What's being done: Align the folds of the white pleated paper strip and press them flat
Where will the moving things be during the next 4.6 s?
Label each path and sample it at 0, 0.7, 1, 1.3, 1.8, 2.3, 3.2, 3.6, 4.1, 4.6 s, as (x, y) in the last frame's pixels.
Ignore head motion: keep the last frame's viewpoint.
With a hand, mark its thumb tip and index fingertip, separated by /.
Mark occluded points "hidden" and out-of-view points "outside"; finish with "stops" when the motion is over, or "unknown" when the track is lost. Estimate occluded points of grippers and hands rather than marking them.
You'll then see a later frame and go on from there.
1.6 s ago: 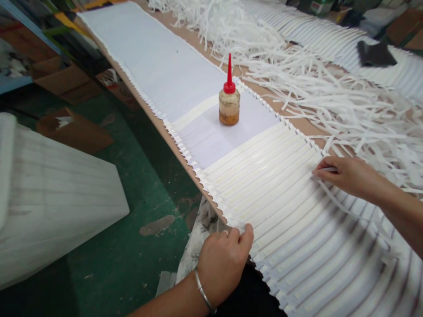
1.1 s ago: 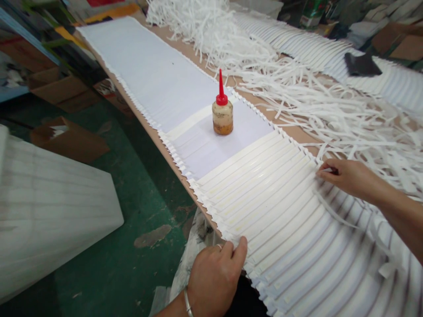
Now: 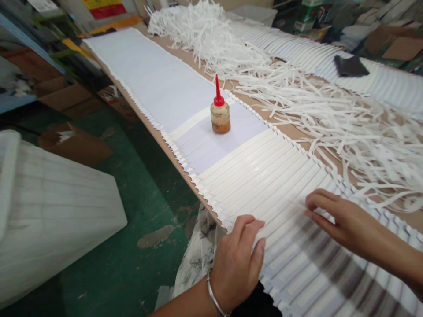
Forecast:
thin white paper strip: hidden (245, 219) (245, 214) (249, 211) (264, 200) (295, 174) (313, 175) (312, 176) (322, 182) hidden
left hand: (259, 240)/(264, 228) (234, 227)/(235, 236) (224, 231)/(228, 236) (234, 243)/(241, 226) (233, 241)/(238, 222) (227, 238)/(236, 222) (224, 238)/(234, 221) (223, 237)/(235, 220) (229, 235)/(235, 224) (258, 242)/(262, 258)
right hand: (304, 214)/(307, 218) (250, 214)/(257, 218) (250, 209)/(259, 212) (251, 208)/(259, 211) (263, 199)/(276, 201) (291, 172)/(300, 174) (302, 159)/(307, 163) (301, 160)/(306, 163) (309, 180)/(313, 181) (262, 238)/(269, 243)

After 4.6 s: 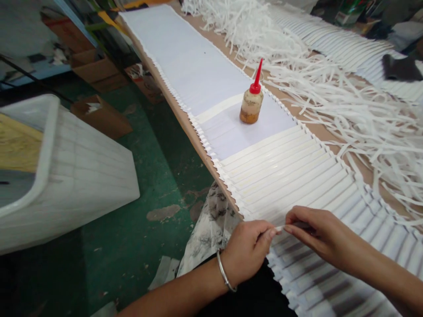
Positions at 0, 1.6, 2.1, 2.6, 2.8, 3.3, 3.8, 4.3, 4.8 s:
thin white paper strip: (280, 229) (313, 174) (317, 169) (326, 160) (330, 157) (334, 145) (346, 142) hidden hidden
thin white paper strip: hidden hidden hidden hidden hidden hidden hidden (285, 222) (257, 208)
left hand: (277, 230)/(279, 246) (241, 218)/(248, 204) (237, 214)/(247, 203) (236, 213)/(246, 202) (235, 212)/(246, 201) (234, 212)/(246, 202) (244, 211)/(246, 209) (292, 223)/(283, 232) (254, 210)/(252, 217)
right hand: (283, 228)/(288, 234) (313, 171)/(321, 174) (314, 166)/(318, 169) unknown

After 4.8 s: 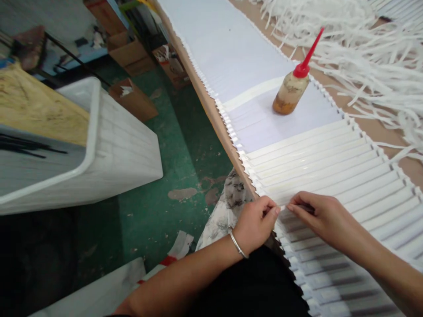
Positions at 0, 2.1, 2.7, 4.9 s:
thin white paper strip: (284, 208) hidden (373, 148) hidden
left hand: (280, 209)/(277, 216) (252, 205)/(265, 192) (251, 205)/(265, 191) (289, 221)/(285, 229)

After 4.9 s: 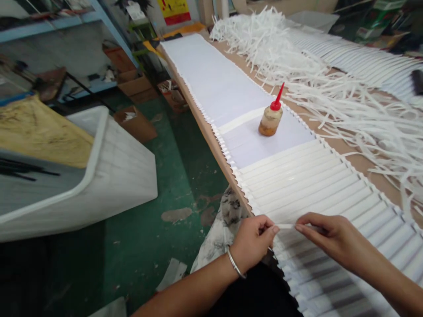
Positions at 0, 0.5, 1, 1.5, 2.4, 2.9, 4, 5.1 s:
thin white paper strip: (287, 226) (263, 199) (266, 195) (288, 183) (318, 171) hidden (372, 168) hidden
left hand: (278, 229)/(276, 237) (253, 203)/(255, 209) (252, 209)/(259, 200) (253, 211)/(258, 197) (249, 209)/(255, 196) (249, 206)/(256, 195) (251, 206)/(251, 203) (273, 217)/(269, 224)
right hand: (296, 228)/(298, 233) (269, 197)/(275, 203) (270, 192)/(275, 197) (286, 181)/(298, 187) (314, 169)/(322, 174) unknown

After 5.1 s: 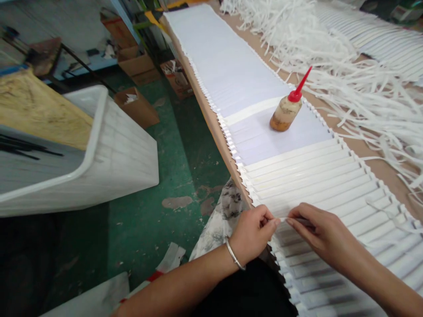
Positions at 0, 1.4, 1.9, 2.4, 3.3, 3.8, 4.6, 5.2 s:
thin white paper strip: (283, 219) (322, 172) (337, 167) (351, 162) hidden hidden hidden hidden
thin white paper strip: hidden hidden hidden hidden hidden (293, 214) (261, 180) (295, 172)
left hand: (280, 222)/(274, 228) (253, 204)/(259, 191) (250, 203)/(258, 191) (248, 201)/(257, 190) (257, 200)/(261, 196) (289, 217)/(290, 227) (246, 190)/(250, 190) (250, 198)/(256, 184)
right hand: (288, 220)/(291, 226) (326, 170)/(332, 173) unknown

